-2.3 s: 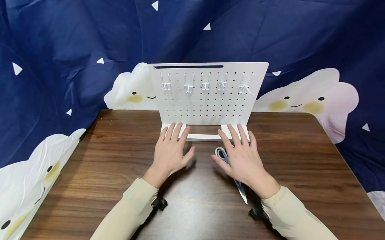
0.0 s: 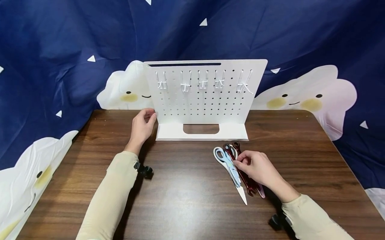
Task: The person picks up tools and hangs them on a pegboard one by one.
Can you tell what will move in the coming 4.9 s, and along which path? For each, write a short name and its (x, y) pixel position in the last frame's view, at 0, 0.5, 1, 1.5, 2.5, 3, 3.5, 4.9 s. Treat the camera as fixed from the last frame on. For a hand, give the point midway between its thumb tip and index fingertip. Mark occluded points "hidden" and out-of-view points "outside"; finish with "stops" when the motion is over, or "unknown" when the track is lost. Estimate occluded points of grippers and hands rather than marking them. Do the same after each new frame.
small red wrench: (238, 169) (239, 169) (239, 170) (239, 172) (234, 164) (219, 153) (208, 140) (176, 125)
right hand: (241, 162) (240, 163) (240, 164) (241, 166) (235, 158) (221, 146) (211, 134) (177, 120)

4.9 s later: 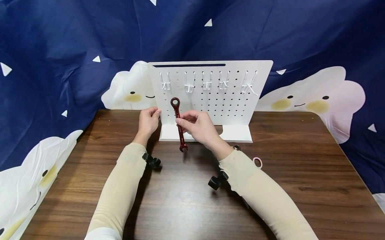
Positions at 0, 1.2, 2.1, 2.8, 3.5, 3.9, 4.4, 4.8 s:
small red wrench: (180, 125) (169, 115) (168, 112) (168, 105) (168, 101) stops
right hand: (181, 120) (170, 109) (169, 106) (171, 101) (180, 105) (184, 109) (194, 117) (201, 124)

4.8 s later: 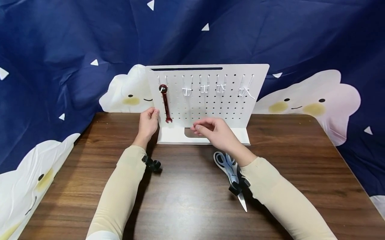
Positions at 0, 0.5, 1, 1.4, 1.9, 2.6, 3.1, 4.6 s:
right hand: (199, 126) (212, 131) (223, 137) (230, 141) (235, 146) (243, 156) (246, 163) (246, 171)

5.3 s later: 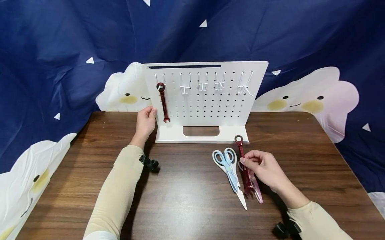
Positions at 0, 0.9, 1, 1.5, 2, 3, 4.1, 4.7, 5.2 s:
large red wrench: (244, 167) (231, 152) (229, 150) (215, 143) (204, 135) (189, 123) (187, 118) (187, 112) (186, 108)
right hand: (246, 161) (233, 147) (230, 146) (217, 141) (206, 133) (191, 121) (189, 116) (189, 110) (189, 108)

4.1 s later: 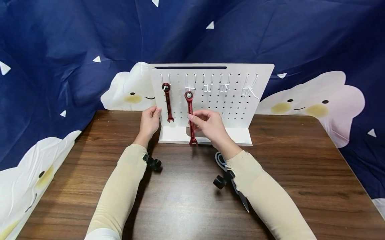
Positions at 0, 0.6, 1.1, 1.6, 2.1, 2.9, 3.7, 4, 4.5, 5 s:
large red wrench: (191, 119) (191, 112) (190, 108) stops
right hand: (194, 117) (193, 110) (193, 109) (200, 114) (211, 123) (227, 138) (232, 154) (234, 159) (237, 168) (236, 173)

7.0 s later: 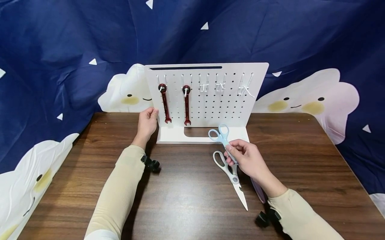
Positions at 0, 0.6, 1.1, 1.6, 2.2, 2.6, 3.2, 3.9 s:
light blue scissors: (226, 143) (220, 132) (215, 121) (211, 113) (208, 107) (207, 106) (205, 101) (206, 100)
right hand: (230, 148) (225, 137) (221, 126) (217, 118) (215, 112) (213, 111) (211, 105) (218, 116)

